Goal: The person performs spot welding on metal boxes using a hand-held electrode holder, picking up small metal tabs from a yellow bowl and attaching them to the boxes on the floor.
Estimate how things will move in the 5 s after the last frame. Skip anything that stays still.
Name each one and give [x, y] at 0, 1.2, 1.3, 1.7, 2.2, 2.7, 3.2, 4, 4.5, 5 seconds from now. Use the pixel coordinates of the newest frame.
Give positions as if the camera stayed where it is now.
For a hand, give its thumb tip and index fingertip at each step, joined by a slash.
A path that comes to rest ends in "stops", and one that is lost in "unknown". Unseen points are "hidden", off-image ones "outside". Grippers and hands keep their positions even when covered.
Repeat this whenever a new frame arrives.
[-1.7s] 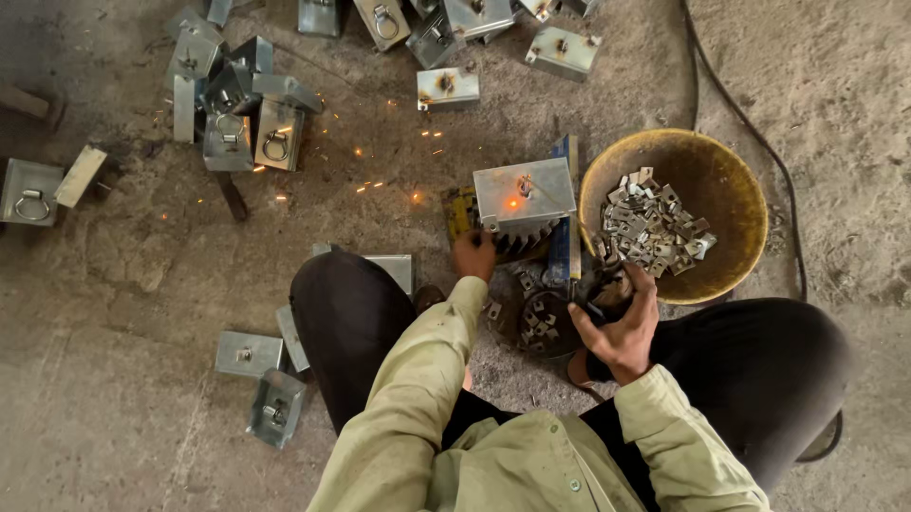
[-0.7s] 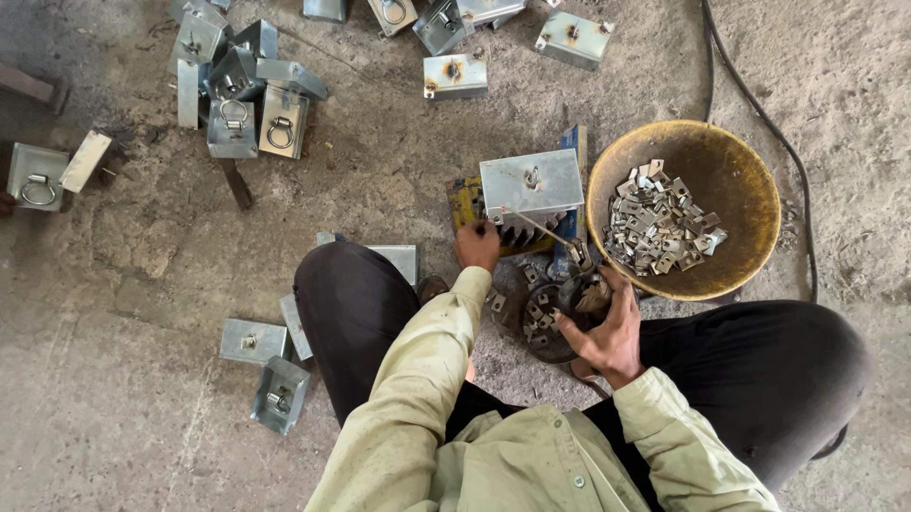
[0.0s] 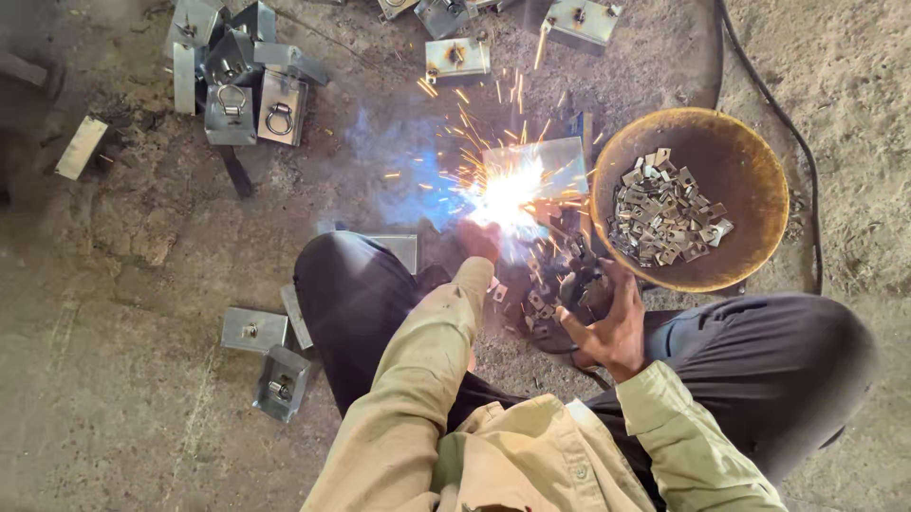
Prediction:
welding electrode holder with rod: [581, 276] [702, 285] [698, 286] [695, 278] [694, 256] [613, 267] [607, 271] [609, 267] [615, 270] [705, 253]
galvanized metal box: [537, 172] [537, 172] [537, 172] [521, 181] [525, 166] [494, 167] [493, 163] [491, 164] [489, 168] [502, 161]
small metal tab with hole: hidden [490, 214] [496, 214] [520, 232] [551, 206] [540, 177] hidden hidden hidden [550, 137]
left hand: [491, 221]/[484, 217] [486, 206]/[477, 211] [471, 188]/[455, 188] [463, 161]/[469, 180] [489, 199]/[491, 190] [490, 199]/[484, 189] [492, 202]/[490, 191] [490, 203]/[487, 195] [490, 205]/[498, 204] [527, 199]/[534, 198]
right hand: [561, 314]/[585, 281] [727, 270]/[707, 270] [714, 275]/[699, 270] [703, 265]/[691, 263] [655, 272]/[706, 244] [587, 306]/[641, 241] [582, 303]/[635, 241] [585, 300]/[634, 239] [589, 302]/[635, 244] [652, 270]/[733, 236]

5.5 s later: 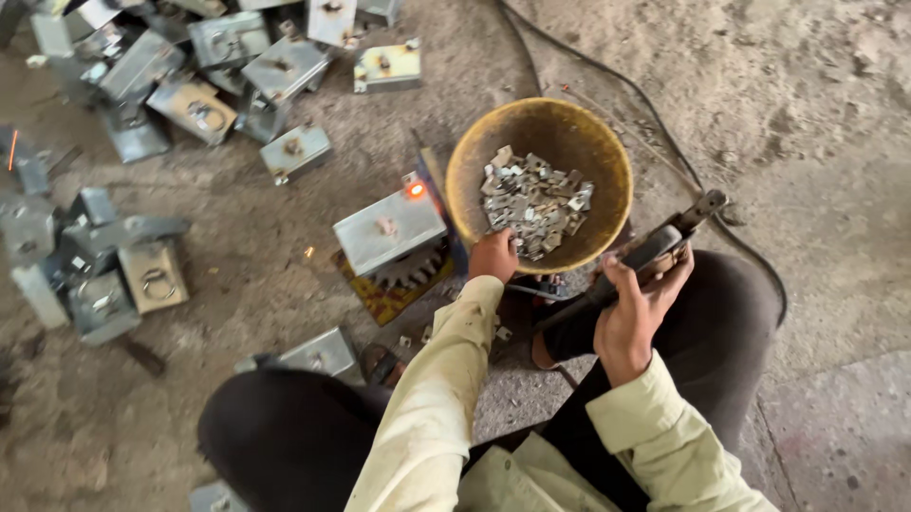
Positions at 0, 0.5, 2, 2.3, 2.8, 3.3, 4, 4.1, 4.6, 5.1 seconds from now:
welding electrode holder with rod: [659, 245] [677, 238] [515, 305] [467, 343] [452, 318] [461, 339] [456, 339] [455, 340] [454, 339] [450, 346]
small metal tab with hole: hidden hidden [362, 335] [360, 326] [374, 318] [384, 296] [376, 294] [378, 294] [377, 294] hidden
left hand: [516, 240]/[512, 235] [499, 223]/[491, 200] [363, 342]/[348, 327] [372, 320]/[358, 307] [375, 316]/[372, 320] [381, 303]/[382, 302] [373, 304]/[375, 302] [374, 304]/[378, 303] [373, 302]/[376, 301] [378, 296]/[371, 300]
right hand: [614, 257]/[671, 231] [629, 260]/[681, 223] [489, 335]/[531, 277] [445, 371]/[487, 307] [437, 350]/[467, 289] [439, 381]/[472, 313] [448, 382]/[473, 318] [444, 383]/[470, 315] [443, 380]/[470, 312] [438, 383]/[457, 319]

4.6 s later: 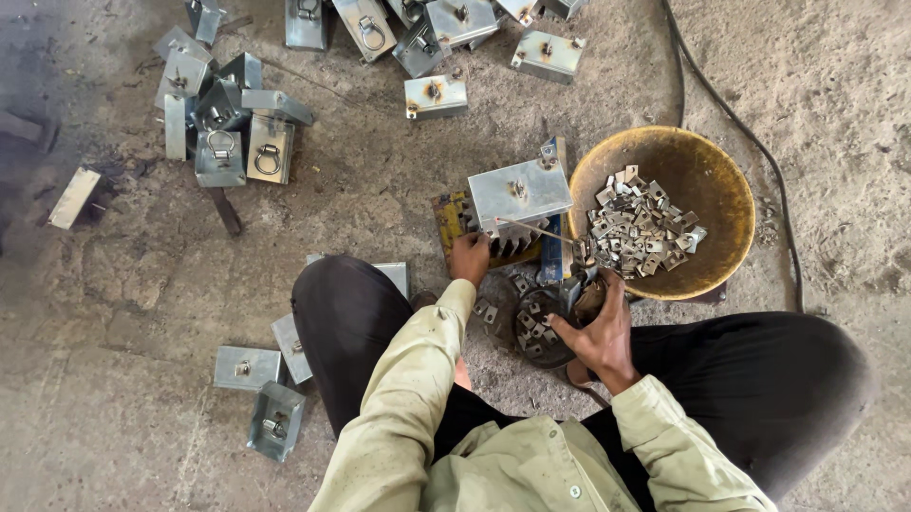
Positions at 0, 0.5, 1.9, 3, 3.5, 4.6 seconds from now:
welding electrode holder with rod: [581, 283] [580, 286] [635, 268] [661, 272] [600, 280] [583, 292]
galvanized metal box: [520, 193] [520, 193] [520, 193] [513, 215] [471, 202] [469, 191]
small metal tab with hole: [548, 151] [548, 151] [548, 151] [475, 184] [428, 181] hidden
small metal tab with hole: [491, 230] hidden [487, 235] [558, 235] [515, 204] hidden
left hand: [487, 235]/[485, 237] [481, 236]/[469, 238] [487, 235]/[485, 236] [497, 245]/[499, 248] [474, 240]/[472, 233] [473, 233]/[464, 224]
right hand: [553, 314]/[609, 266] [551, 313]/[599, 264] [601, 289]/[658, 257] [640, 281]/[676, 265] [570, 306]/[635, 257] [558, 314]/[598, 255]

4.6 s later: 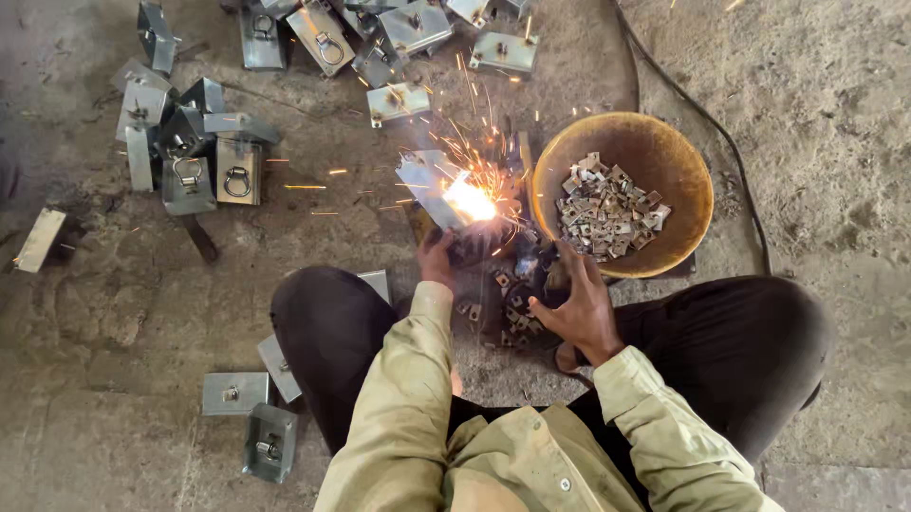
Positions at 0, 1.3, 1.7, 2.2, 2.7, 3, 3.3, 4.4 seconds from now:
welding electrode holder with rod: [555, 276] [586, 257] [608, 244] [593, 241] [579, 254] [568, 247] [580, 250] [629, 265]
galvanized metal box: [438, 191] [439, 190] [441, 199] [378, 86] hidden hidden hidden hidden
galvanized metal box: hidden hidden hidden hidden hidden [326, 454] [326, 454] [240, 315]
small metal tab with hole: hidden hidden [494, 214] [413, 174] hidden hidden hidden hidden
left hand: [449, 232]/[439, 224] [452, 232]/[452, 227] [450, 239]/[449, 228] [361, 135]/[371, 140] [258, 256]/[234, 245] [338, 434]/[313, 446] [358, 386]/[340, 389] [246, 304]/[240, 304]
right hand: [534, 300]/[565, 239] [558, 271]/[618, 228] [577, 259]/[630, 229] [573, 262]/[615, 229] [560, 269]/[598, 237] [553, 266]/[596, 228] unknown

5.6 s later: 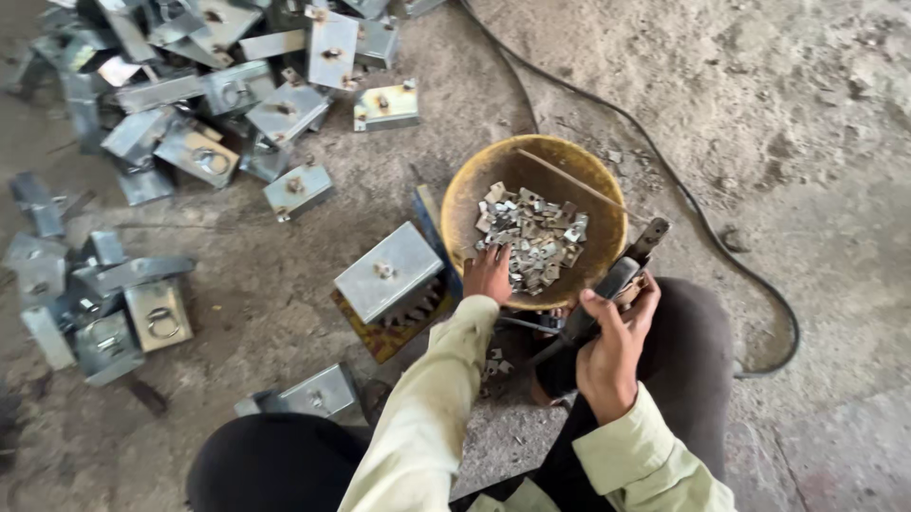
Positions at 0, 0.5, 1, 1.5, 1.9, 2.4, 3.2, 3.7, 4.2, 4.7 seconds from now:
welding electrode holder with rod: [618, 279] [620, 277] [615, 284] [618, 281] [611, 282] [622, 272] [641, 262] [638, 268] [642, 264] [642, 251]
left hand: [500, 271]/[503, 244] [477, 259]/[477, 254] [489, 275]/[497, 261] [492, 279]/[490, 259] [444, 319]/[447, 320] [471, 318]/[467, 314] [498, 252]/[496, 248] [479, 261]/[487, 259] [499, 279]/[494, 282] [515, 267]/[501, 256]
right hand: [589, 293]/[628, 262] [594, 295]/[626, 261] [589, 301]/[620, 269] [595, 296]/[620, 267] [592, 295]/[613, 268] [601, 287]/[623, 259] [615, 279]/[638, 251] [615, 284]/[637, 252] [618, 282]/[638, 252] [619, 273]/[633, 241]

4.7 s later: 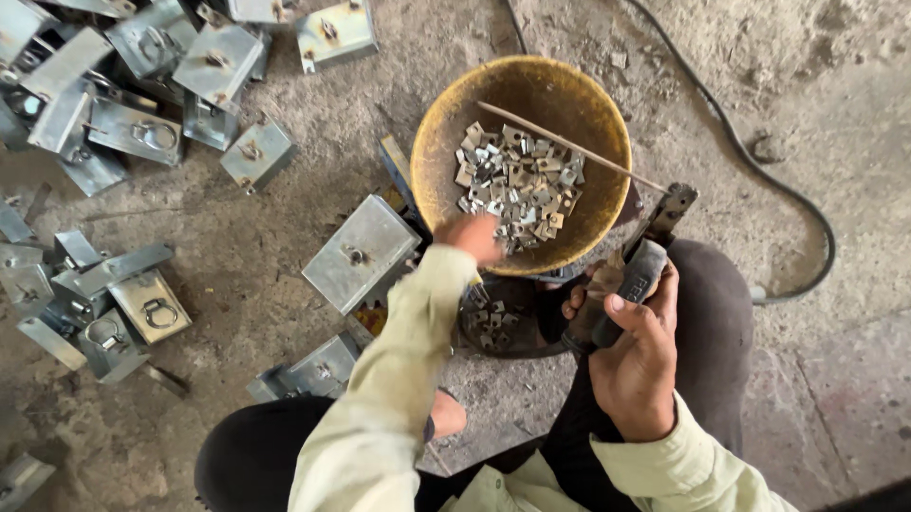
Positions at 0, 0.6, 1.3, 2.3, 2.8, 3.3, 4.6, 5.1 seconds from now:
welding electrode holder with rod: [643, 269] [643, 279] [634, 292] [380, 413] [371, 417] [399, 408] [408, 414] [398, 415]
small metal tab with hole: hidden hidden hidden [299, 357] [294, 359] [325, 337] [350, 334] [338, 341]
left hand: [500, 251]/[484, 237] [493, 225]/[482, 214] [491, 226]/[490, 218] [306, 365]/[313, 366] [294, 371]/[303, 368] [331, 347]/[331, 342] [343, 344]/[348, 340] [348, 338]/[349, 329]
right hand: [614, 303]/[633, 251] [613, 310]/[632, 263] [596, 319]/[616, 277] [381, 435]/[371, 388] [381, 443]/[360, 397] [382, 441]/[402, 380] [396, 453]/[403, 385] [387, 454]/[393, 396]

